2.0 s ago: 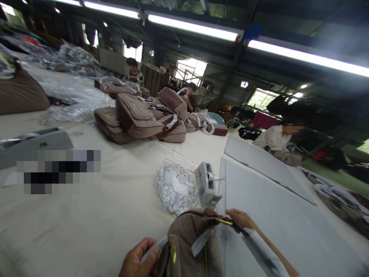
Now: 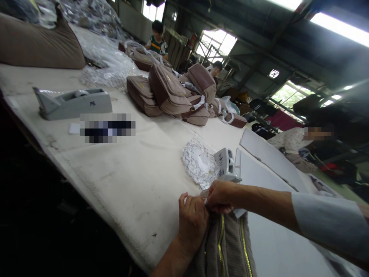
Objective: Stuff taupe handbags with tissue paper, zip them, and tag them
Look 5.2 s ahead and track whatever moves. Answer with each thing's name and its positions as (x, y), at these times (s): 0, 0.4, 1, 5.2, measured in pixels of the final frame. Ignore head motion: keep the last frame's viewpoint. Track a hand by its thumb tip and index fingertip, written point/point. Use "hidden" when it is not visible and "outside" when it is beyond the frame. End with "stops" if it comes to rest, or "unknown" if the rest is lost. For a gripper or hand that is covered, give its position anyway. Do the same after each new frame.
taupe handbag with gold zippers: (224, 242) (226, 249) (219, 248) (188, 52)

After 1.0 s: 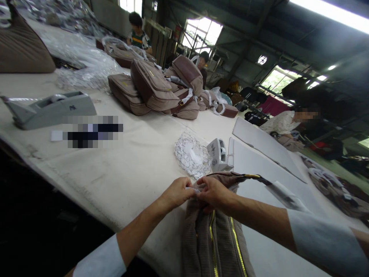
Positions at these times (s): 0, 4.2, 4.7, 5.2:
taupe handbag with gold zippers: (214, 231) (134, 67) stops
sheet of white tissue paper: (271, 192) (271, 192) (271, 192) (315, 244)

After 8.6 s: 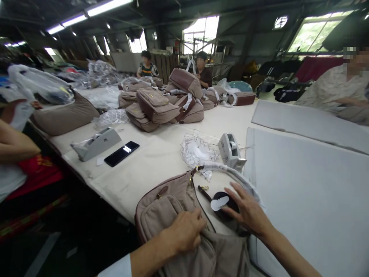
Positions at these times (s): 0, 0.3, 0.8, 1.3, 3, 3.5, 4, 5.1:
taupe handbag with wrapped handle: (179, 235) (169, 219) (164, 200) (165, 191) (221, 161) stops
coiled dark brown strap: (224, 205) (199, 163) stops
sheet of white tissue paper: (311, 196) (311, 196) (311, 196) (339, 224) outside (288, 212) (357, 212) (290, 211)
left hand: (196, 237)/(202, 230) (171, 206)/(177, 208) (160, 180)/(166, 182) (177, 177)/(179, 173) (297, 203)/(290, 197) unknown
right hand: (228, 203)/(228, 186) (238, 194)/(233, 185) (211, 189)/(209, 181) (318, 266)/(318, 269) (291, 257)/(294, 272) outside (342, 254)/(316, 226) (278, 231)/(280, 236)

